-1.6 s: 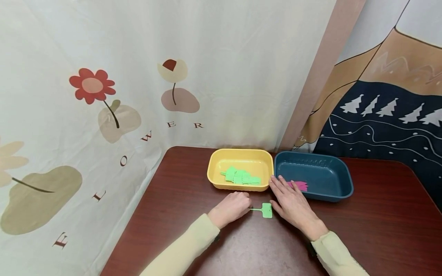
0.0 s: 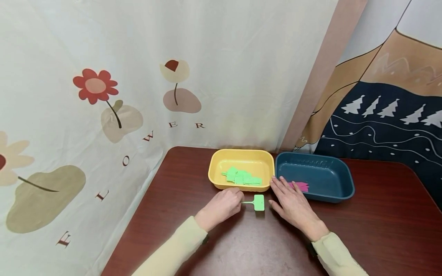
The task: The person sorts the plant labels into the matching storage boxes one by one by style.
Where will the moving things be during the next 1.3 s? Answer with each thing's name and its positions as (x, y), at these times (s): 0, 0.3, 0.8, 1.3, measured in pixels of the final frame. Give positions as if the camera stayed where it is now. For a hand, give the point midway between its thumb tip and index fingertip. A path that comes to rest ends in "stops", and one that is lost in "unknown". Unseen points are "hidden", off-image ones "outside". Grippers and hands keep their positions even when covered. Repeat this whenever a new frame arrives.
green T-shaped plant label: (258, 202) (253, 194) (248, 173) (253, 173)
left hand: (233, 203) (227, 195) (225, 177) (225, 173)

